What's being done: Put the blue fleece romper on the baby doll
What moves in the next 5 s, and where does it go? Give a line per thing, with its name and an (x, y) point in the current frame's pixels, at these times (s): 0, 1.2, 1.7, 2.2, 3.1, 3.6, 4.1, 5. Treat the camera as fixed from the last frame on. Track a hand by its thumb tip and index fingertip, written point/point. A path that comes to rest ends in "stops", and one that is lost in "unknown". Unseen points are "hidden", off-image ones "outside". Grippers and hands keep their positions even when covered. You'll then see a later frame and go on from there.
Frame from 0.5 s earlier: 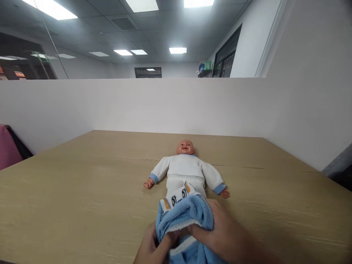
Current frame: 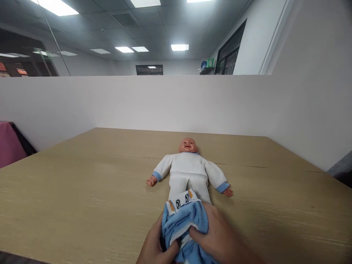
blue fleece romper: (185, 227) (180, 229) (186, 209) (192, 215) (198, 215) (199, 211) (199, 214) (201, 215)
left hand: (179, 236)/(175, 210) (173, 241)/(166, 219) (168, 205)/(170, 195) (169, 228)/(170, 191) (200, 209)/(204, 200) (186, 213)/(195, 208) (182, 223)/(196, 221) (184, 218)/(198, 216)
right hand: (193, 227)/(184, 212) (188, 234)/(174, 216) (187, 216)/(180, 198) (208, 214)/(191, 191) (216, 225)/(202, 211) (214, 213)/(198, 203) (221, 210)/(207, 206) (233, 238)/(203, 215)

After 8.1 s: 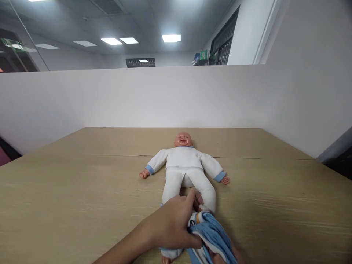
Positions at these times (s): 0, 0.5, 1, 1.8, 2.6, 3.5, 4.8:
blue fleece romper: (208, 236) (210, 232) (211, 225) (200, 215) (190, 206) (189, 206) (184, 195)
left hand: (199, 251)/(202, 208) (203, 240)/(204, 209) (203, 230)/(205, 206) (189, 226)/(188, 200) (172, 188)/(177, 185) (170, 187)/(178, 178) (167, 165)/(168, 170)

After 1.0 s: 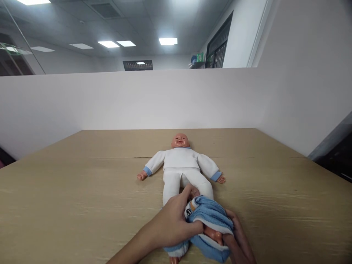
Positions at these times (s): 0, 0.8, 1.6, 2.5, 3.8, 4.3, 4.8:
blue fleece romper: (206, 222) (196, 214) (187, 206) (187, 205) (182, 195) stops
left hand: (199, 227)/(201, 205) (186, 224)/(185, 200) (169, 189)/(175, 185) (167, 188)/(176, 178) (164, 166)/(166, 171) (163, 176)/(167, 171) (161, 176)/(167, 166)

